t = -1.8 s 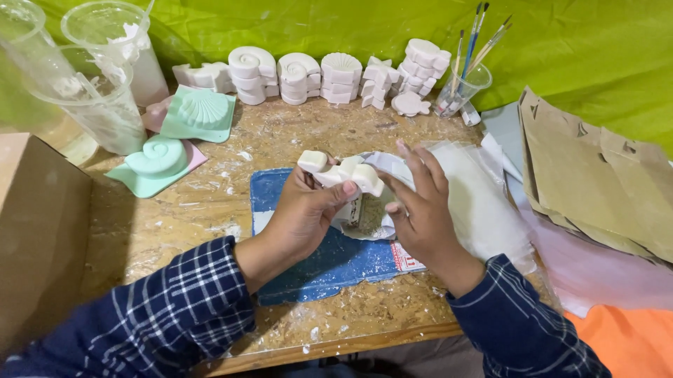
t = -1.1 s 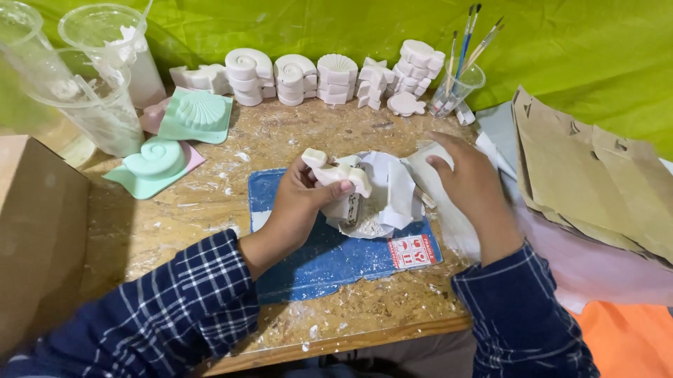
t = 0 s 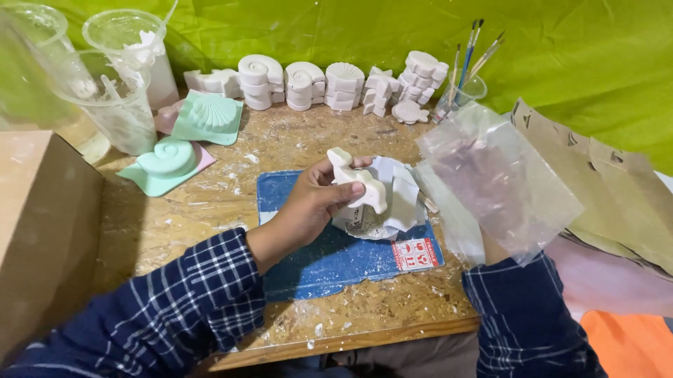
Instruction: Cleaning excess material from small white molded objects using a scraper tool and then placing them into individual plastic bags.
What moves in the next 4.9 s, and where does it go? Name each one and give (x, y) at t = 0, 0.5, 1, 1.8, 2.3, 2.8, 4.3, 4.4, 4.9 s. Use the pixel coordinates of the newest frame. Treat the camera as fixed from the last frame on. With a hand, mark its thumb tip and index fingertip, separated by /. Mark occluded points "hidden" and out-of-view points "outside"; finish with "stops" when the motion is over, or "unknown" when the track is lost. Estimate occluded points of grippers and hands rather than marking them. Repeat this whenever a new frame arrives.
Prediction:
white plaster dolphin figure: (356, 181) (367, 191) (368, 187) (447, 174) (416, 209) (449, 176) (391, 193) (388, 194) (383, 197)
clear plastic bag: (501, 181) (411, 218) (391, 225) (365, 246) (361, 251) (363, 261) (341, 263) (339, 263) (339, 270)
left hand: (368, 185)/(362, 163) (377, 199)/(373, 170) (384, 202)/(367, 162) (362, 195)/(368, 168) (371, 198)/(375, 193) (368, 213)/(370, 208) (370, 197)/(375, 189) (372, 196)/(375, 185) (387, 225)/(386, 161)
right hand: (491, 148)/(494, 146) (406, 179)/(400, 165) (377, 218)/(386, 166) (437, 197)/(424, 169) (420, 240)/(397, 199) (442, 206)/(432, 181) (391, 217)/(395, 181) (391, 219)/(405, 164) (391, 220)/(392, 174)

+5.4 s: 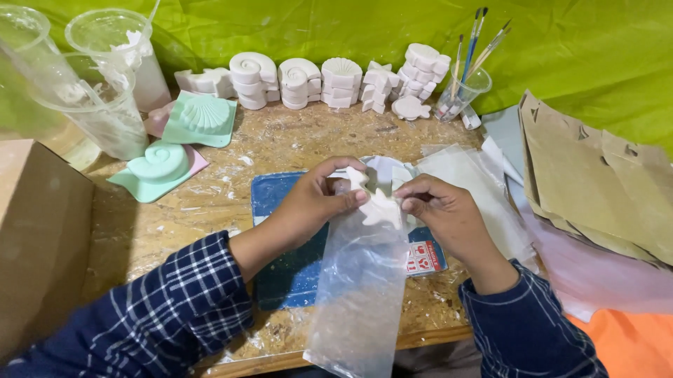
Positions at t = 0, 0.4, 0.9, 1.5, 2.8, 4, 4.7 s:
white plaster dolphin figure: (373, 202) (379, 210) (387, 194) (376, 219) (394, 251) (389, 259) (385, 219)
clear plastic bag: (361, 281) (381, 283) (382, 267) (331, 273) (412, 285) (398, 285) (371, 240)
left hand: (365, 197)/(362, 169) (377, 206)/(376, 181) (363, 194)/(363, 198) (353, 187)/(356, 198) (377, 217)/(380, 220) (362, 194)/(366, 203) (379, 204)/(377, 207)
right hand: (401, 201)/(396, 193) (395, 212)/(380, 178) (396, 211)/(398, 160) (389, 222)/(379, 191) (398, 193)/(397, 203) (389, 249)/(377, 228) (391, 213)/(394, 200)

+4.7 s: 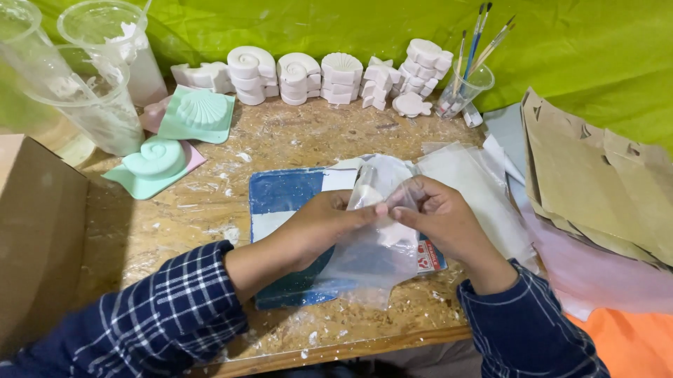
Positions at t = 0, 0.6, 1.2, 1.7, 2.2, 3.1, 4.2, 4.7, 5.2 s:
white plaster dolphin figure: (385, 218) (383, 226) (392, 242) (398, 235) (407, 215) (373, 193) (346, 169) (350, 174) (341, 174)
clear plastic bag: (371, 239) (359, 248) (362, 268) (386, 248) (406, 201) (363, 146) (326, 147) (318, 147) (317, 146)
left hand: (380, 204)/(377, 206) (371, 221)/(372, 211) (386, 244)/(375, 199) (398, 261)/(391, 232) (388, 245)/(390, 227) (372, 213)/(373, 189) (305, 133)/(320, 142) (329, 151)/(319, 146) (314, 138)/(304, 131)
right hand: (391, 212)/(394, 199) (421, 200)/(424, 213) (400, 213)/(393, 204) (399, 185)/(393, 186) (424, 158)/(419, 148) (424, 122)/(472, 32) (350, 165)/(338, 147) (356, 162)/(342, 146) (350, 179)/(339, 140)

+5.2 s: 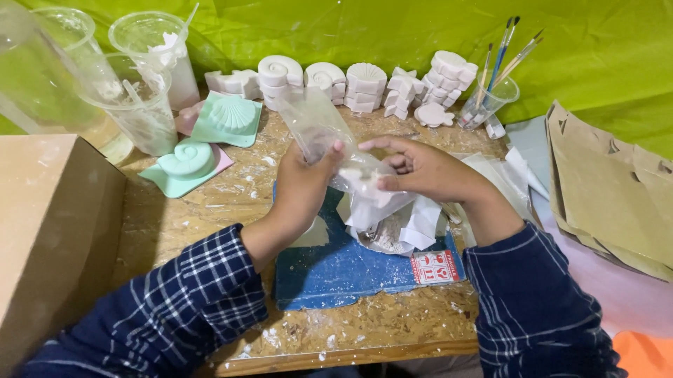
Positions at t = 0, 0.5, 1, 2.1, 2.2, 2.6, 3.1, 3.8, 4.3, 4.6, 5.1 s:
white plaster dolphin figure: (367, 181) (367, 156) (371, 162) (367, 183) (367, 190) (381, 194) (384, 219) (376, 191) (335, 153) (354, 175) (372, 193)
clear plastic bag: (345, 152) (355, 135) (357, 132) (364, 138) (377, 139) (411, 138) (453, 195) (412, 129) (327, 82) (359, 117) (399, 151)
folded white paper tray: (397, 217) (397, 217) (397, 217) (397, 217) (397, 217) (397, 217) (397, 217) (397, 217) (395, 205) (409, 145) (410, 139)
left hand: (344, 145)/(333, 137) (364, 172)/(345, 137) (357, 165)/(353, 133) (375, 190)/(362, 150) (380, 200)/(370, 157) (389, 212)/(382, 170) (381, 229)/(397, 202) (381, 196)/(382, 178) (330, 138)/(325, 126) (353, 166)/(347, 142) (369, 182)/(365, 158)
right hand: (376, 186)/(365, 147) (384, 152)/(371, 121) (382, 157)/(371, 131) (402, 143)/(405, 106) (415, 134)/(428, 95) (485, 103)/(473, 114) (484, 194)/(497, 175) (518, 125)/(578, 92) (431, 198)/(420, 193) (441, 153)/(431, 145) (411, 174)/(407, 176)

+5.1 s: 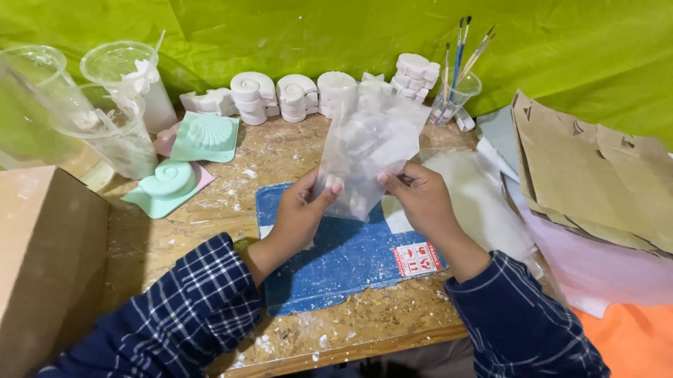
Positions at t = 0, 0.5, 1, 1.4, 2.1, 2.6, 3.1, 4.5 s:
white plaster dolphin figure: (347, 194) (358, 199) (360, 201) (352, 201) (353, 204) (356, 207) (355, 205) (354, 212)
clear plastic bag: (368, 152) (363, 164) (359, 165) (359, 178) (359, 176) (359, 195) (361, 193) (357, 199)
left hand: (342, 183)/(337, 161) (327, 179)/(331, 178) (349, 196)/(342, 182) (337, 181)/(338, 176) (334, 168)/(337, 162) (340, 183)/(339, 177) (335, 179)/(339, 171) (325, 183)/(313, 147)
right hand: (381, 173)/(380, 175) (386, 170)/(388, 180) (383, 171)/(380, 174) (379, 180)/(378, 183) (391, 173)/(390, 152) (386, 176)/(390, 177) (372, 189)/(368, 166) (388, 192)/(392, 165)

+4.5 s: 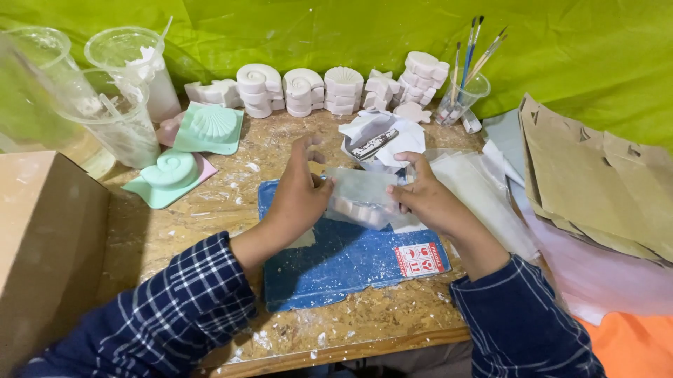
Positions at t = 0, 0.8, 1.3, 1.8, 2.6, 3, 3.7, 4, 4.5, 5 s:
white plaster dolphin figure: (357, 211) (358, 200) (352, 184) (290, 149) (292, 147) (283, 146) stops
clear plastic bag: (361, 197) (360, 201) (353, 183) (291, 149) (291, 147) (283, 146) stops
white plaster scallop shell: (344, 79) (344, 79) (344, 79) (344, 79) (344, 79) (331, 74) (356, 176) (338, 178) (336, 175) (321, 158)
thin scraper stick: hidden hidden hidden hidden (416, 190) (416, 190) (416, 190) (416, 190) (406, 171) (396, 152)
left hand: (329, 180)/(318, 143) (345, 213)/(350, 189) (346, 190)/(334, 159) (284, 146)/(259, 127) (273, 140)/(276, 125) (267, 138)/(274, 126) (351, 166)/(362, 164) (343, 161)/(349, 168) (336, 168)/(340, 167) (317, 159)/(322, 152)
right hand: (392, 191)/(397, 164) (379, 195)/(377, 166) (374, 196)/(384, 151) (391, 173)/(401, 139) (356, 91)/(364, 66) (324, 90)/(333, 66) (379, 158)/(363, 162) (412, 157)/(416, 160) (450, 166)/(455, 154) (397, 166)/(391, 152)

